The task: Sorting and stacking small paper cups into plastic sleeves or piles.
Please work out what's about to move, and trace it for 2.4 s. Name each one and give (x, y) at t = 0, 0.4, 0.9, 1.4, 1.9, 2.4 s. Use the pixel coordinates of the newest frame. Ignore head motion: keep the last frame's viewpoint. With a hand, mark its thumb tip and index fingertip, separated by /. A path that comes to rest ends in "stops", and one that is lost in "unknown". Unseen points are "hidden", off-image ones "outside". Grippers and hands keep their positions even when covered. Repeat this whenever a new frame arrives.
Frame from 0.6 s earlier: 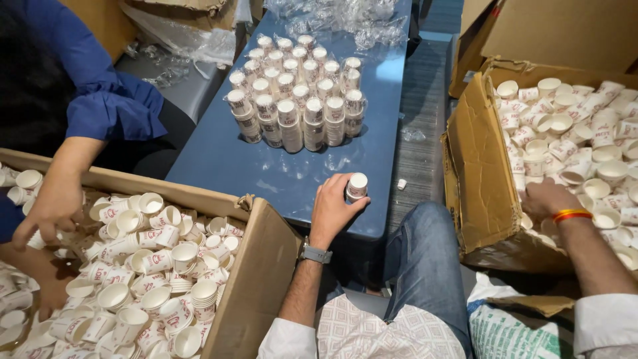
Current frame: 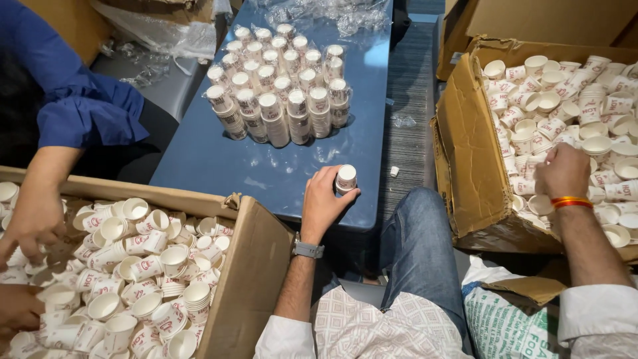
right hand: (538, 165)/(551, 167) (525, 167)/(546, 150) (532, 140)/(551, 142) (524, 162)/(548, 151) (529, 162)/(550, 149) (523, 166)/(545, 153)

